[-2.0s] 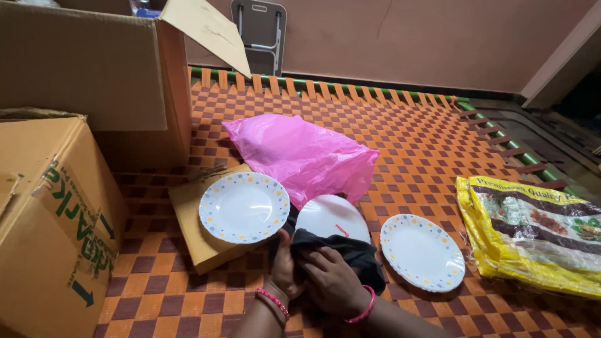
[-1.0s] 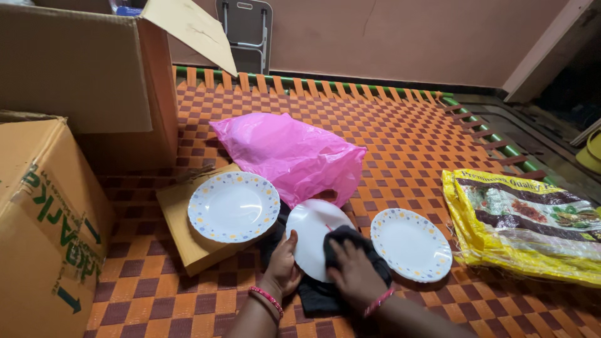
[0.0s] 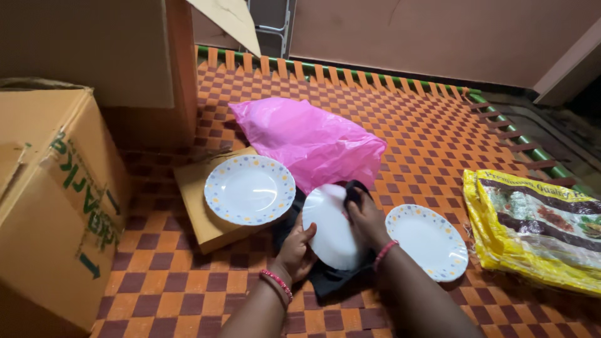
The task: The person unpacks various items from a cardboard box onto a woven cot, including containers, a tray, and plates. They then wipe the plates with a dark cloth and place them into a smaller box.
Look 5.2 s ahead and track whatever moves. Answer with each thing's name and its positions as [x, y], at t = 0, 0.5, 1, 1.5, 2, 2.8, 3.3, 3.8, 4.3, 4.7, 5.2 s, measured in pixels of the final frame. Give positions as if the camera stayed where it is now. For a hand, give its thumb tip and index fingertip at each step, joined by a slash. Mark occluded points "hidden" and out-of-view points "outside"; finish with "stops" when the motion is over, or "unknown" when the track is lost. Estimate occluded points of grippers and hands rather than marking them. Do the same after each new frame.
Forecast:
dark cloth: [343, 272] [364, 271] [324, 219] [325, 223] [371, 247] [355, 260] [358, 261] [364, 257] [360, 248] [381, 274] [384, 277]
white plate with dotted rim: [333, 227] [345, 217] [266, 200] [256, 192] [250, 192] stops
white plate with dotted rim: [426, 242] [426, 242] [426, 242] [426, 242] [426, 242] [426, 242] [437, 234] [417, 232] [415, 232] [423, 201] [368, 221]
left hand: [313, 221]/[318, 205] [288, 211]/[322, 206] [310, 220]/[323, 215] [318, 228]/[328, 219] [329, 236]/[336, 218] [328, 232]/[334, 216] [328, 233]/[335, 217] [328, 234]/[334, 216] [362, 284]/[374, 254] [359, 261]/[366, 246] [318, 221]/[337, 212]
right hand: [349, 203]/[354, 189] [385, 217]/[381, 202] [286, 230]/[277, 221] [282, 233]/[268, 213] [419, 192]/[429, 164] [385, 229]/[397, 212] [380, 232]/[383, 215] [436, 233]/[450, 221] [438, 226]/[451, 219] [458, 196]/[466, 192] [394, 201]/[401, 196]

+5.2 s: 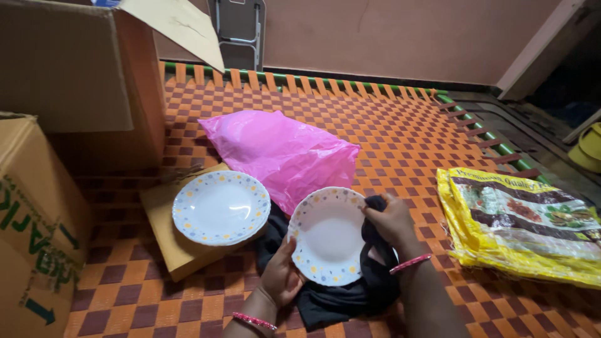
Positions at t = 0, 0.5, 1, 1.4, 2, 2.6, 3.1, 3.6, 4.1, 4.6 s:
dark cloth: [362, 286] [332, 293] [332, 281] [350, 267] [340, 254] [334, 289] [345, 252] [331, 282] [333, 226] [324, 293]
white plate with dotted rim: [332, 236] [312, 249] [315, 253] [314, 245] [310, 253] [319, 254] [319, 262] [318, 254] [319, 264] [319, 255]
left hand: [291, 237]/[310, 226] [279, 236]/[302, 229] [273, 235]/[304, 229] [264, 234]/[300, 225] [272, 235]/[293, 222] [283, 237]/[293, 220] [281, 238]/[295, 224] [271, 236]/[299, 223] [292, 244]/[296, 224] [273, 239]/[299, 225]
right hand: [365, 210]/[371, 205] [301, 245]/[304, 218] [311, 259]/[298, 232] [306, 278]/[290, 257] [291, 247]/[297, 214] [325, 323]/[314, 288] [297, 251]/[298, 222] [313, 307]/[296, 276] [331, 257]/[333, 227] [321, 330]/[301, 300]

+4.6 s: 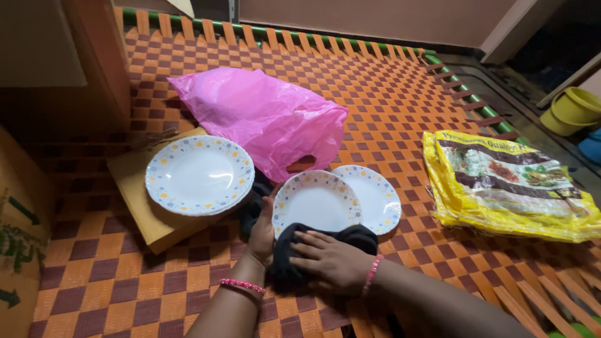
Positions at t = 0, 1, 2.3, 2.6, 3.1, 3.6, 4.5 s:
dark cloth: [315, 249] [342, 227] [337, 222] [339, 231] [335, 211] [332, 232] [308, 191]
left hand: [263, 196]/[290, 182] [267, 196]/[287, 181] [266, 200]/[293, 192] [263, 200]/[298, 198] [284, 201]/[289, 183] [258, 199]/[284, 182] [272, 195]/[283, 179]
right hand: [311, 283]/[291, 255] [292, 241]/[287, 210] [285, 227]/[290, 196] [285, 246]/[285, 212] [334, 241]/[336, 211] [287, 248]/[283, 217] [290, 221]/[294, 189]

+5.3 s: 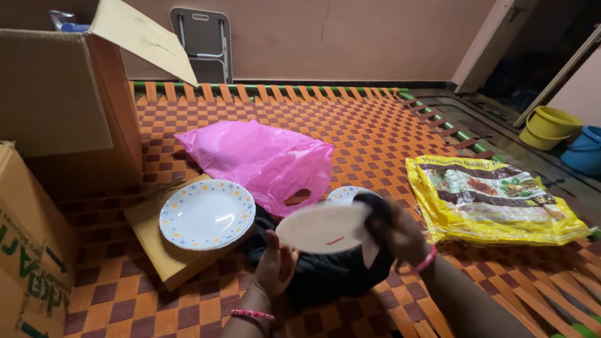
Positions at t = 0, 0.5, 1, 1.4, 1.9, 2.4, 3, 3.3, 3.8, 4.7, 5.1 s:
dark cloth: [338, 268] [335, 289] [331, 263] [321, 290] [334, 267] [321, 294] [329, 250] [323, 290] [320, 277] [275, 242] [316, 266]
white plate with dotted rim: [324, 227] [307, 242] [302, 235] [297, 247] [298, 240] [297, 247] [299, 228] [295, 245] [281, 225] [189, 227] [194, 220]
left hand: [265, 230]/[302, 219] [268, 233]/[296, 227] [254, 231]/[291, 228] [260, 233]/[291, 226] [257, 233]/[292, 226] [267, 233]/[288, 224] [254, 232]/[298, 225] [267, 232]/[292, 221] [280, 234]/[295, 223] [312, 261]/[322, 248] [324, 266]/[332, 251]
right hand: [371, 223]/[366, 209] [338, 245]/[334, 214] [286, 296]/[277, 266] [302, 230]/[304, 206] [302, 294]/[290, 271] [299, 220]/[307, 199] [290, 282]/[284, 252] [297, 216]/[311, 191] [330, 231]/[331, 210] [233, 257]/[214, 243] [311, 195]/[314, 183]

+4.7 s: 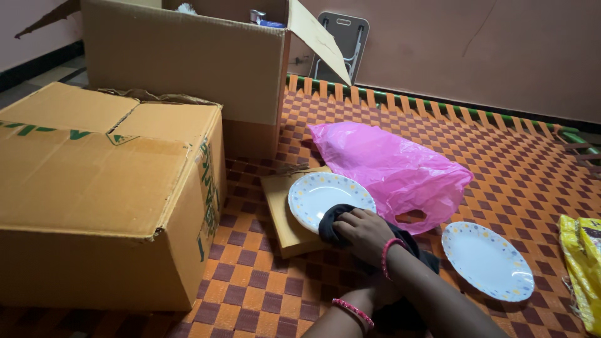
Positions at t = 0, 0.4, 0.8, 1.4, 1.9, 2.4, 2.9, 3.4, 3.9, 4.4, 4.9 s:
dark cloth: [390, 242] [431, 280] [423, 289] [432, 300] [429, 278] [443, 272] [415, 276] [418, 312] [421, 315] [424, 321] [438, 301]
white plate with dotted rim: [332, 202] [344, 196] stops
white plate with dotted rim: [486, 260] [486, 260] [486, 243] [460, 223] [441, 252] [429, 259] [440, 257] [438, 261] [435, 262] [439, 267] [440, 255]
left hand: [423, 274]/[435, 266] [432, 284]/[444, 273] [421, 282]/[431, 273] [386, 237]/[403, 236] [386, 235]/[408, 236] [386, 234]/[403, 229] [386, 232]/[408, 231] [382, 236]/[407, 242] [384, 235]/[406, 236] [395, 236]/[413, 230] [370, 233]/[403, 247]
right hand: [347, 242]/[335, 224] [444, 210]/[450, 199] [459, 242]/[481, 226] [435, 254]/[440, 245] [391, 293]/[396, 265] [416, 275]/[419, 260] [433, 256]/[425, 250] [398, 284]/[395, 250] [417, 289]/[412, 256] [425, 241]/[436, 214] [392, 285]/[384, 255]

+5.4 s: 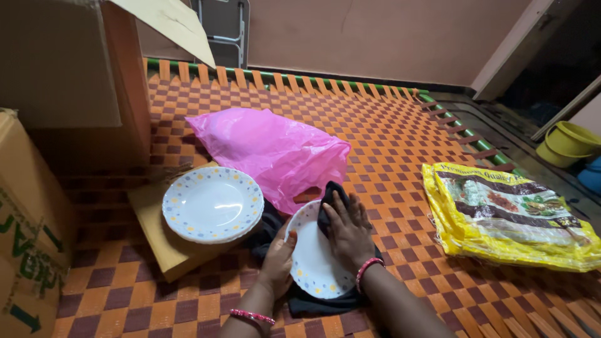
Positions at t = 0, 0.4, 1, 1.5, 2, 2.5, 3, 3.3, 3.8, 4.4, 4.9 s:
dark cloth: [331, 299] [346, 273] [336, 252] [366, 290] [348, 295] [321, 284] [336, 288] [344, 271] [340, 293] [330, 300] [330, 300]
white plate with dotted rim: [321, 249] [334, 231] [327, 242] [343, 228] [318, 232] [326, 226] [317, 236] [326, 225] [318, 235] [335, 221] [219, 194]
left hand: [292, 228]/[305, 214] [273, 220]/[312, 226] [294, 221]/[305, 208] [286, 221]/[312, 210] [280, 223]/[298, 215] [273, 220]/[302, 216] [288, 220]/[294, 206] [277, 218]/[304, 213] [293, 224]/[293, 209] [277, 218]/[307, 210] [312, 247]/[316, 228]
right hand: [326, 227]/[322, 201] [290, 280]/[286, 238] [341, 261]/[333, 231] [388, 242]/[382, 229] [348, 225]/[347, 203] [293, 245]/[286, 222] [339, 243]/[336, 218] [304, 258]/[296, 228] [344, 208]/[341, 196] [362, 214]/[354, 199] [238, 220]/[223, 216]

